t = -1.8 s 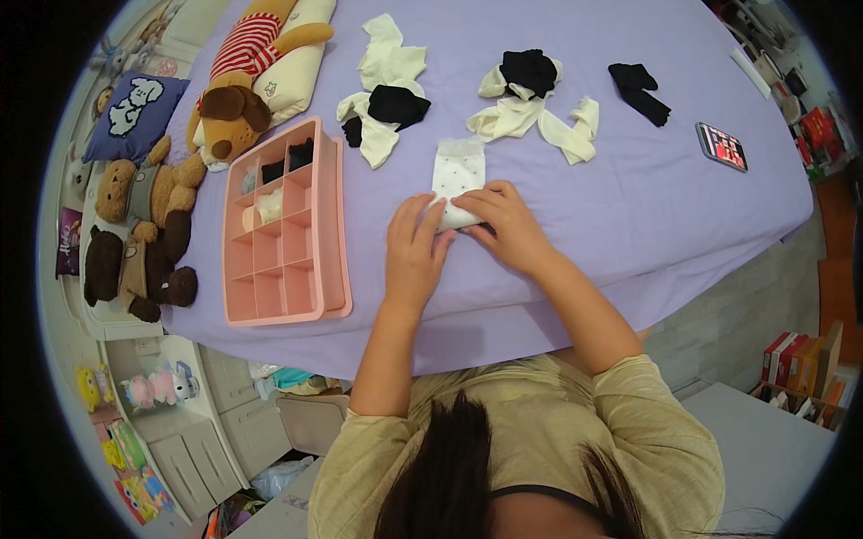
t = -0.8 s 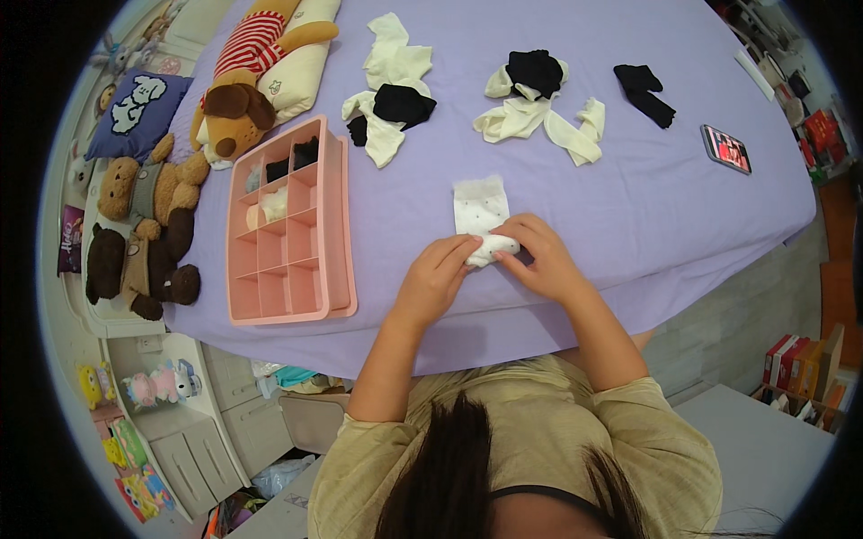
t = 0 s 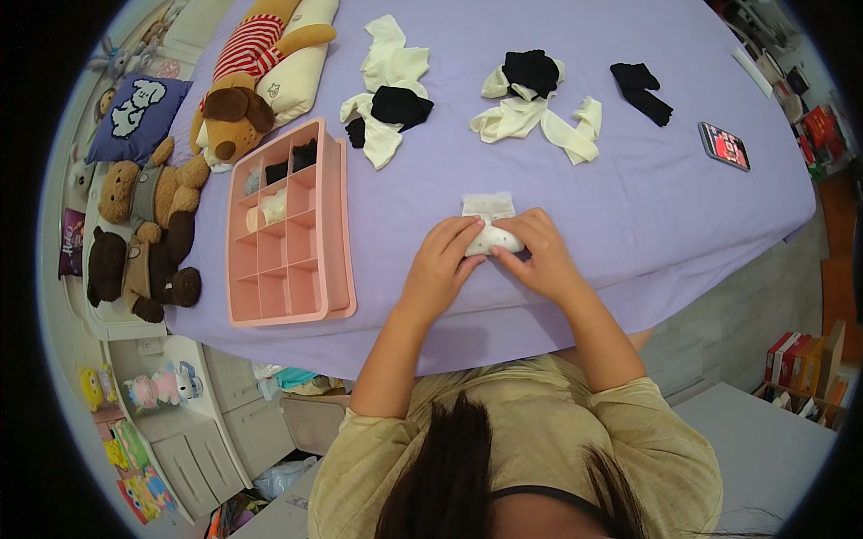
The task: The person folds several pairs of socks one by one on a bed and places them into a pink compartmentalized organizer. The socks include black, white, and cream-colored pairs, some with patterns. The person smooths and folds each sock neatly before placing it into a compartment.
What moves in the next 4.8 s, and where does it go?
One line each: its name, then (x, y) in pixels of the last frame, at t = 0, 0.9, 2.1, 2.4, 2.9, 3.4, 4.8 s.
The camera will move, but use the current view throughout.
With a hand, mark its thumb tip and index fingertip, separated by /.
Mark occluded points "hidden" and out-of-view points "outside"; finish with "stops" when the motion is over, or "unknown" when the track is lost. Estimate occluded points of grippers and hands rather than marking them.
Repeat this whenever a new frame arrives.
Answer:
white dotted pair of socks: (492, 232) (486, 213) (436, 168) (444, 172) (465, 169) (464, 173) (296, 189)
left hand: (483, 259)/(482, 223) (471, 206)/(470, 189) (441, 165)/(444, 145) (446, 174)/(446, 151) (454, 174)/(448, 157) (448, 170)/(447, 160) (303, 187)/(297, 176)
right hand: (495, 251)/(498, 224) (495, 217)/(495, 193) (444, 185)/(438, 158) (458, 179)/(453, 157) (477, 171)/(476, 153) (475, 169)/(475, 156) (328, 189)/(330, 170)

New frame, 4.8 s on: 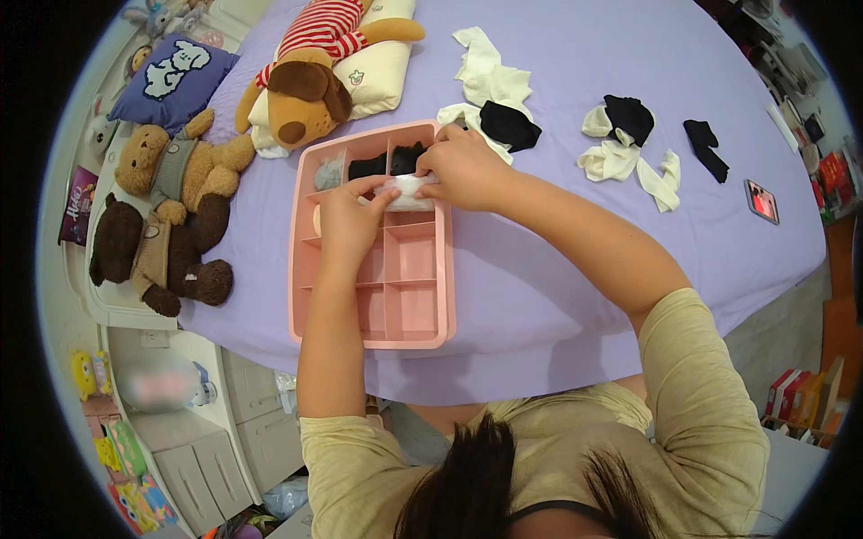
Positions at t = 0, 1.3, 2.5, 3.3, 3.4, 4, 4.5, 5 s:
cream sock with black bow: (596, 121) (596, 121) (596, 121) (662, 107) (663, 93) (594, 112) (621, 218) (577, 249)
black frilled pair of socks: (628, 119) (628, 119) (628, 119) (628, 119) (628, 119) (661, 172) (720, 202) (720, 202)
left hand: (396, 191)/(387, 177) (386, 202)/(393, 202) (554, 164)/(562, 156) (655, 82)/(653, 60) (647, 78)/(639, 45) (565, 104)/(522, 26) (582, 210)/(557, 102) (464, 229)/(442, 167)
right hand: (424, 198)/(425, 178) (427, 186)/(429, 182) (580, 205)/(572, 200) (625, 168)/(602, 145) (630, 166)/(608, 141) (660, 159)/(635, 144) (627, 156)/(625, 165) (652, 270)/(639, 260)

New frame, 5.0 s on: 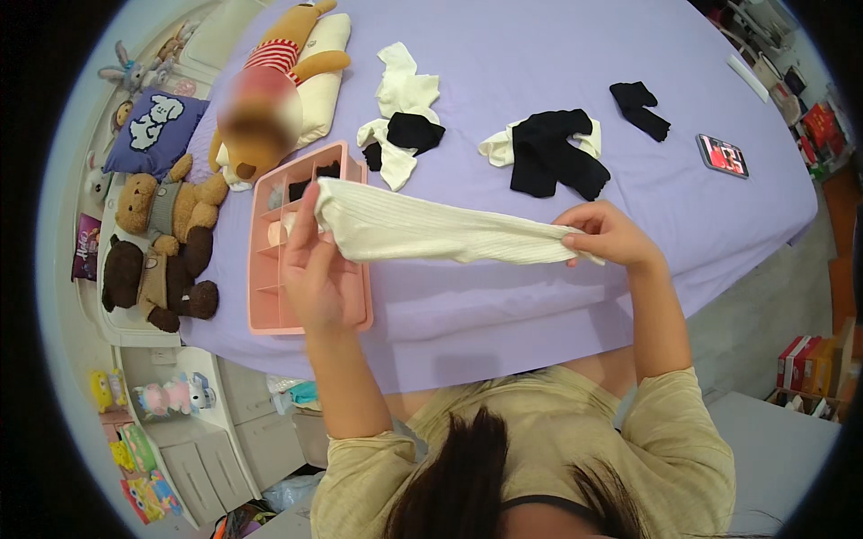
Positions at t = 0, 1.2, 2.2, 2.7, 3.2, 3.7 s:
cream sock with black bow: (452, 233) (503, 251) (504, 245) (680, 217) (559, 262) (494, 261)
left hand: (334, 231)/(317, 186) (401, 251)/(396, 227) (412, 240)/(407, 233) (498, 214)/(496, 190) (471, 254)/(472, 241) (398, 242)/(404, 238)
right hand: (563, 245)/(549, 237) (603, 216)/(600, 220) (597, 213)/(598, 212) (774, 199)/(771, 192) (488, 281)/(484, 261) (535, 257)/(545, 247)

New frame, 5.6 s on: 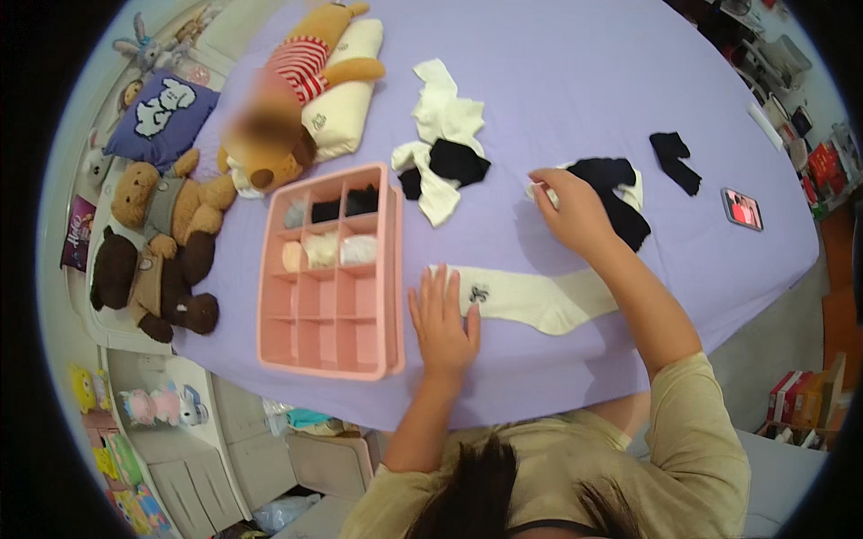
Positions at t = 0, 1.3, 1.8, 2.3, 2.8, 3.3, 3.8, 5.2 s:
cream sock with black bow: (448, 119) (537, 328) (522, 345) (535, 335) (538, 297) (536, 296) (520, 295) (531, 298)
left hand: (470, 305)/(448, 272) (500, 308)/(523, 286) (475, 308)/(475, 281) (429, 311)/(435, 295) (434, 281)/(430, 272) (442, 290)/(429, 267) (581, 302)/(596, 276) (603, 298)/(621, 278)
right hand: (538, 194)/(537, 182) (567, 360)/(552, 353) (573, 390)/(565, 373) (629, 348)/(628, 338) (628, 274)/(632, 261) (621, 268)/(627, 252) (622, 273)/(627, 249) (633, 269)/(633, 268)

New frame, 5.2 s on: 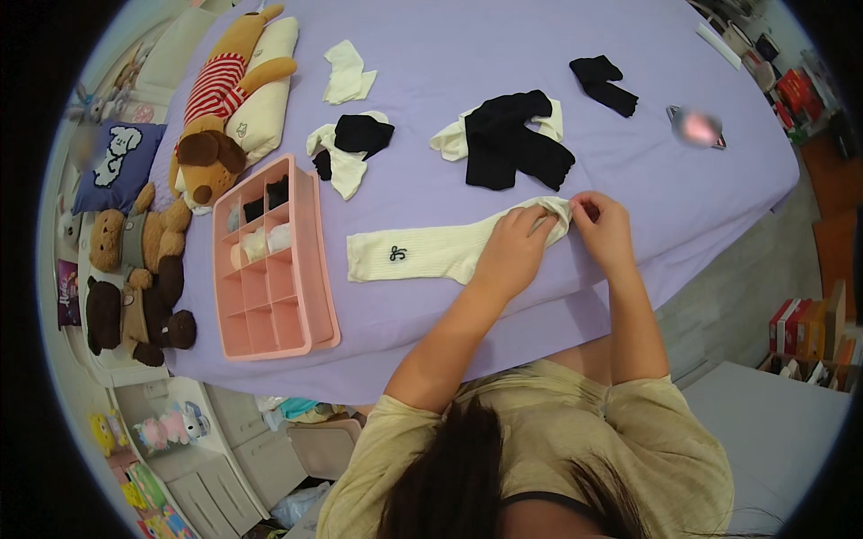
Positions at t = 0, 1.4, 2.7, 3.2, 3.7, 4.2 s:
cream sock with black bow: hidden (463, 260) (439, 242) (431, 242) (428, 235) (425, 227)
cream sock with black bow: (461, 249) (461, 250) (447, 227) (445, 224) (443, 219) (441, 213)
left hand: (540, 239)/(556, 215) (372, 252)/(343, 234) (494, 325)/(492, 309) (474, 300)/(467, 284) (474, 299)/(470, 281) (470, 287)/(463, 266)
right hand: (573, 204)/(574, 204) (559, 202)/(562, 198) (515, 314)/(504, 300) (506, 305)/(489, 294) (490, 283)/(475, 264) (489, 285)/(475, 270)

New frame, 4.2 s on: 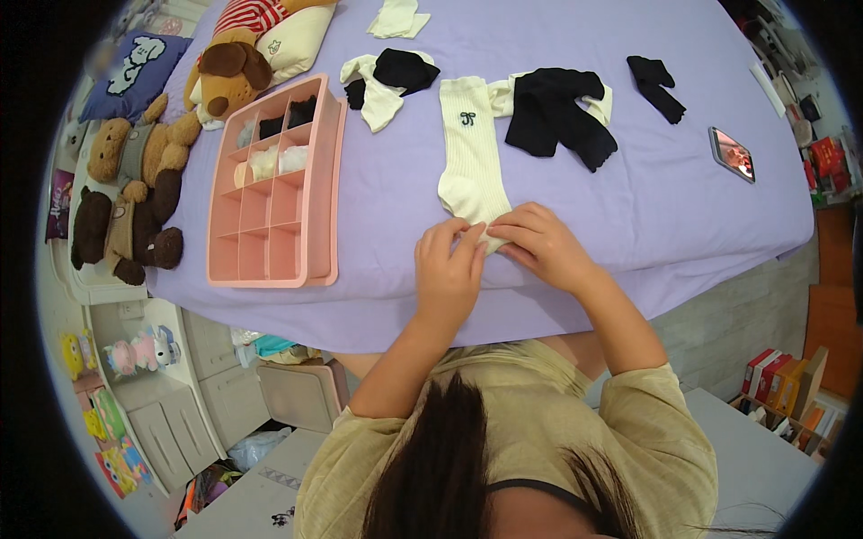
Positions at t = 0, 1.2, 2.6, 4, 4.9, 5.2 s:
cream sock with black bow: (471, 168) (476, 170) (492, 185) (501, 200) (502, 198) (499, 193)
cream sock with black bow: (471, 166) (476, 167) (492, 182) (501, 200) (502, 198) (499, 193)
left hand: (485, 249)/(483, 226) (478, 239)/(475, 215) (482, 223)/(492, 205) (492, 227)/(487, 188) (484, 203)/(482, 190) (485, 205)/(485, 183)
right hand: (505, 251)/(494, 232) (496, 222)/(489, 206) (516, 249)/(509, 217) (523, 237)/(520, 210) (514, 223)/(513, 191) (515, 221)/(512, 190)

